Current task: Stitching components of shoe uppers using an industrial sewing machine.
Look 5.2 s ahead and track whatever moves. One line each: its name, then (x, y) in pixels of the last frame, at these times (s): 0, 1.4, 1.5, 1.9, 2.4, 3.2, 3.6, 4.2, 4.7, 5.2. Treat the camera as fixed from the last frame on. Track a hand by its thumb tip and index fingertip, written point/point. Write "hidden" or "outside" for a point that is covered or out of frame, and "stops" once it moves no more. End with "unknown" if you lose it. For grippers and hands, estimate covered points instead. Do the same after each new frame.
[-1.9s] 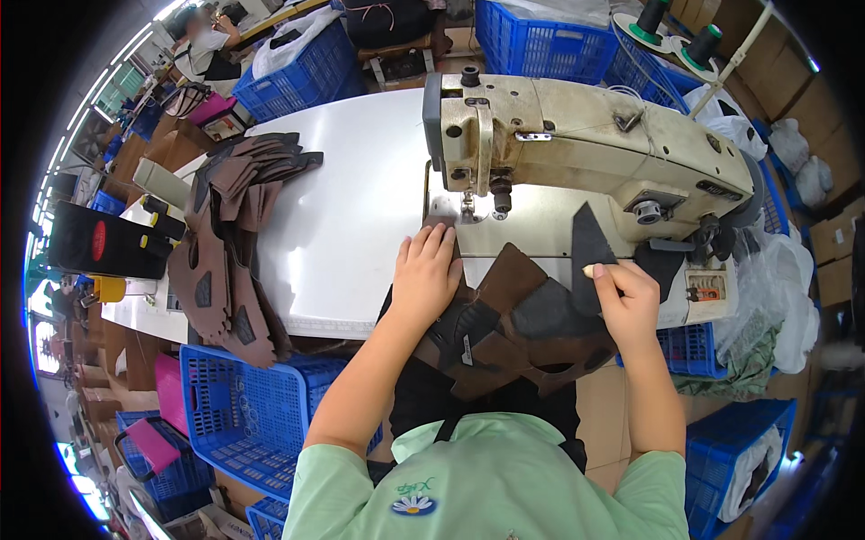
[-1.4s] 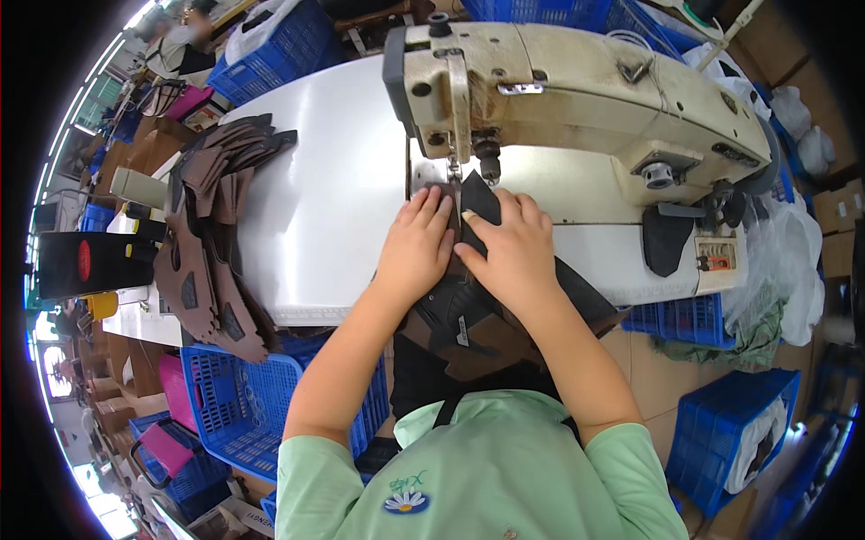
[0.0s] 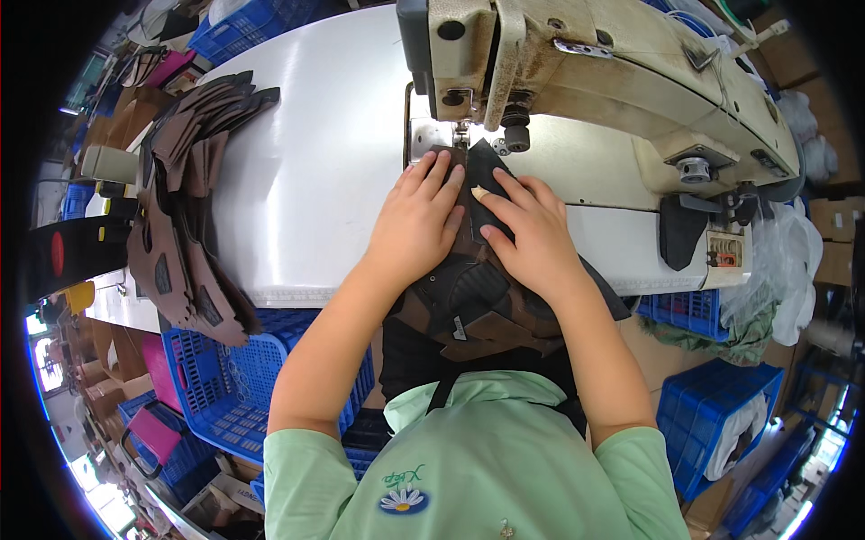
brown and black shoe upper: (484, 300) (479, 286) (478, 286) (478, 281) (480, 283) (484, 278) (480, 278) (477, 268) (480, 259) (485, 238)
dark gray pointed fabric patch: (487, 182) (485, 171) (484, 171) (482, 168) (480, 169) (476, 170) (480, 171) (484, 164) (482, 160) (486, 143)
right hand: (489, 231)/(482, 193) (493, 214)/(479, 184) (492, 213)/(478, 183) (491, 211)/(477, 182) (489, 212)/(475, 182) (482, 210)/(472, 185) (483, 219)/(477, 191) (484, 210)/(481, 180) (489, 205)/(489, 184) (489, 182)/(487, 162)

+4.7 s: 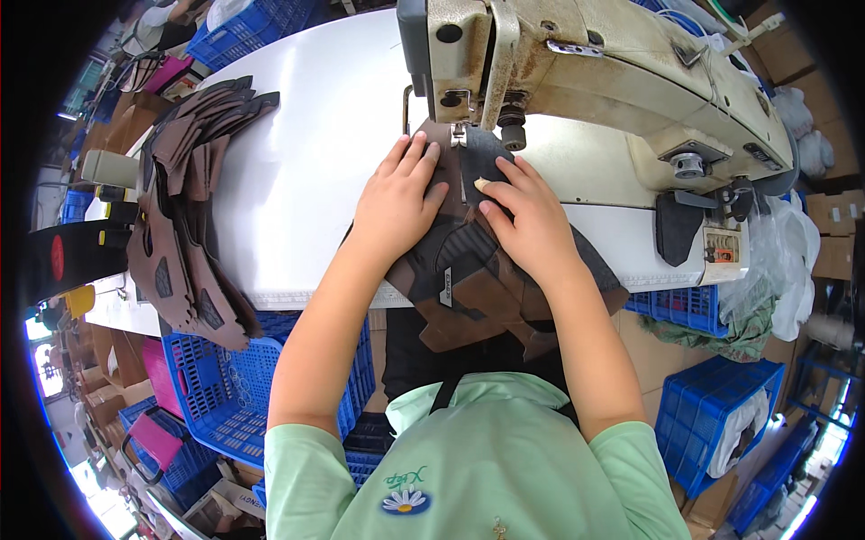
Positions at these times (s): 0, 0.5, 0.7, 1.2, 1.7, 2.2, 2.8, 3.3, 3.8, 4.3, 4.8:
brown and black shoe upper: (478, 259) (483, 238) (483, 232) (484, 232) (484, 236) (486, 234) (485, 214) (488, 204) (484, 197) stops
dark gray pointed fabric patch: (478, 162) (483, 145) (482, 141) (475, 144) (476, 144) (481, 148) (476, 143) (480, 137) (474, 135) (475, 134) (483, 132)
right hand: (486, 206)/(486, 185) (486, 183)/(484, 164) (488, 180)/(485, 158) (485, 171)/(483, 161) (488, 177)/(484, 170) (489, 176)/(481, 166) (491, 160)/(489, 150) (490, 154)/(490, 144) stops

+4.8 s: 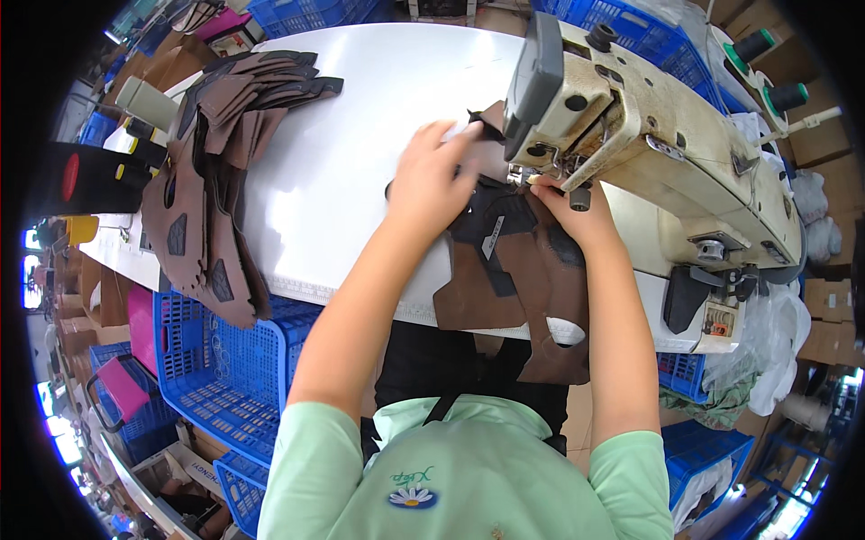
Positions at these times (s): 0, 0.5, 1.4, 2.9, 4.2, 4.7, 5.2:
brown and black shoe upper: (518, 232) (475, 225) (444, 205) (442, 201) (438, 188) (434, 182) (430, 140)
dark gray pointed fabric patch: (531, 173) (532, 181) (518, 197) (523, 198) (530, 191) (538, 189) (555, 187)
left hand: (466, 166)/(462, 133) (435, 163)/(430, 126) (497, 252)/(511, 209) (490, 255)/(505, 241) (507, 234)/(512, 224) (502, 236)/(511, 219) (465, 218)/(481, 209)
right hand: (533, 190)/(537, 182) (525, 213)/(523, 194) (521, 216)/(517, 189) (528, 212)/(526, 190) (533, 194)/(530, 171) (536, 196)/(536, 174) (517, 220)/(532, 198)

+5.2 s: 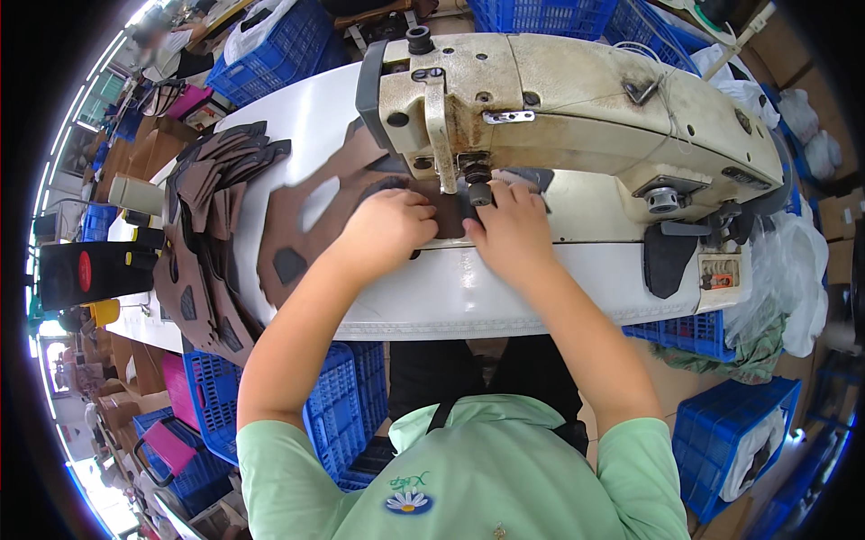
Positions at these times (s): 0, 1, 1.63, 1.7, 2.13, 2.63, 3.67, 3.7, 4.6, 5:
brown and black shoe upper: (368, 175) (370, 171) (371, 170) (370, 167) (373, 166) (371, 163) (370, 156) (369, 154) (364, 147) (361, 148)
dark gray pointed fabric patch: (497, 184) (483, 200) (485, 201) (480, 200) (469, 210) (469, 208) (473, 202) (473, 201) (468, 194) (465, 193)
left hand: (416, 237)/(430, 224) (409, 221)/(435, 205) (409, 219)/(434, 207) (406, 219)/(432, 207) (403, 218)/(430, 205) (401, 216)/(430, 204) (410, 216)/(430, 207) (411, 214)/(429, 206) (406, 197)/(428, 188) (413, 196)/(429, 190)
right hand: (469, 226)/(478, 201) (478, 221)/(465, 207) (478, 225)/(464, 209) (478, 225)/(464, 209) (479, 226)/(469, 205) (478, 223)/(471, 204) (494, 231)/(478, 218) (492, 234)/(480, 222) (481, 222)/(481, 215) (474, 221)/(473, 210)

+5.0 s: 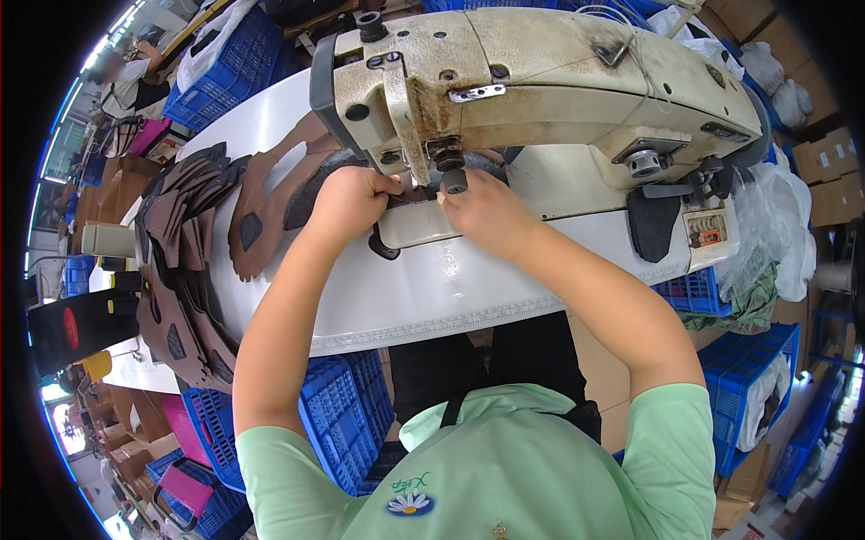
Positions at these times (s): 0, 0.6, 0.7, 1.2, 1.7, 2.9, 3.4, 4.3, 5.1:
brown and black shoe upper: (324, 154) (319, 152) (319, 151) (317, 152) (315, 153) (302, 162) (300, 168) (294, 201) (317, 200)
dark gray pointed fabric patch: (438, 184) (436, 181) (438, 180) hidden hidden hidden (466, 164) hidden (377, 153)
orange-handled thread snips: (705, 236) (705, 236) (705, 236) (705, 236) (705, 236) (705, 236) (705, 236) (716, 243) (378, 215)
left hand: (384, 195)/(400, 187) (378, 193)/(396, 183) (379, 192)/(397, 183) (382, 187)/(397, 180) (381, 180)/(391, 176) (376, 182)/(385, 179) (368, 191)/(380, 181) (366, 210)/(358, 193) (388, 213)/(374, 183)
right hand: (450, 211)/(448, 200) (451, 205)/(439, 187) (450, 202)/(439, 186) (445, 208)/(443, 203) (437, 192)/(438, 185) (429, 190)/(431, 181) (504, 236)/(498, 221) (727, 229)/(725, 223) (337, 221)/(404, 138)

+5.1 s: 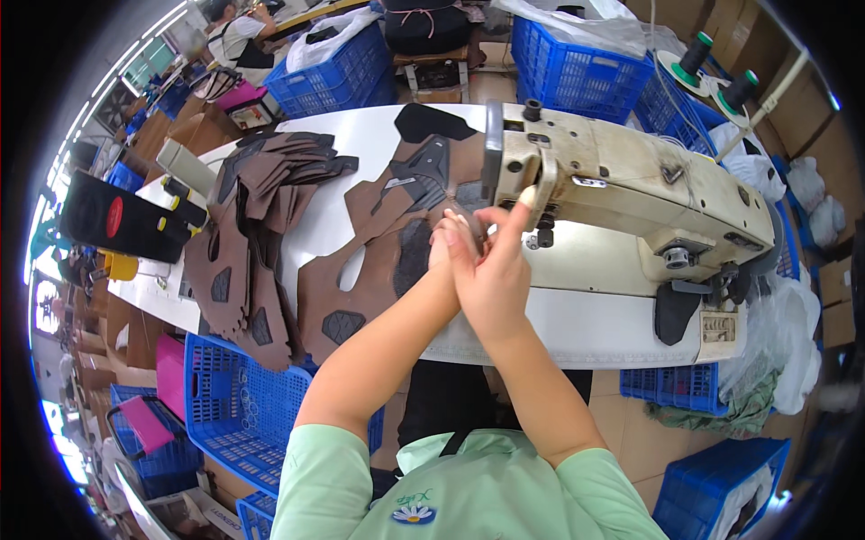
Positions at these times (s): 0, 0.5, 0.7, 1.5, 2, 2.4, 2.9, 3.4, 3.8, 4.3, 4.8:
brown and black shoe upper: (406, 219) (403, 226) (405, 226) (370, 221) (371, 215) (372, 212) (299, 240) (331, 344) (337, 349) (338, 347) (341, 357)
dark gray pointed fabric patch: (469, 198) (481, 197) (483, 197) (443, 192) (440, 188) (440, 186) (297, 158) (339, 271) (367, 286) (373, 278) (375, 288)
orange-handled thread snips: (484, 243) (492, 243) (531, 268) (479, 270) (452, 228) (458, 228) (490, 318) (466, 340) (448, 323) (457, 316) (503, 341)
left hand: (462, 251)/(458, 222) (477, 251)/(473, 220) (472, 245)/(462, 215) (410, 247)/(405, 217) (412, 242)/(405, 216) (412, 239)/(406, 214) (258, 255)/(263, 217) (272, 384)/(281, 363) (279, 387)/(294, 370) (282, 386)/(298, 368) (282, 395)/(298, 375)
right hand: (446, 237)/(518, 194) (463, 228)/(526, 189) (497, 249)/(517, 229) (484, 278)/(486, 248) (464, 245)/(464, 234) (466, 245)/(466, 234) (475, 344)/(479, 286) (450, 357)/(445, 291) (431, 343)/(428, 268) (440, 334)/(429, 271) (472, 350)/(469, 299)

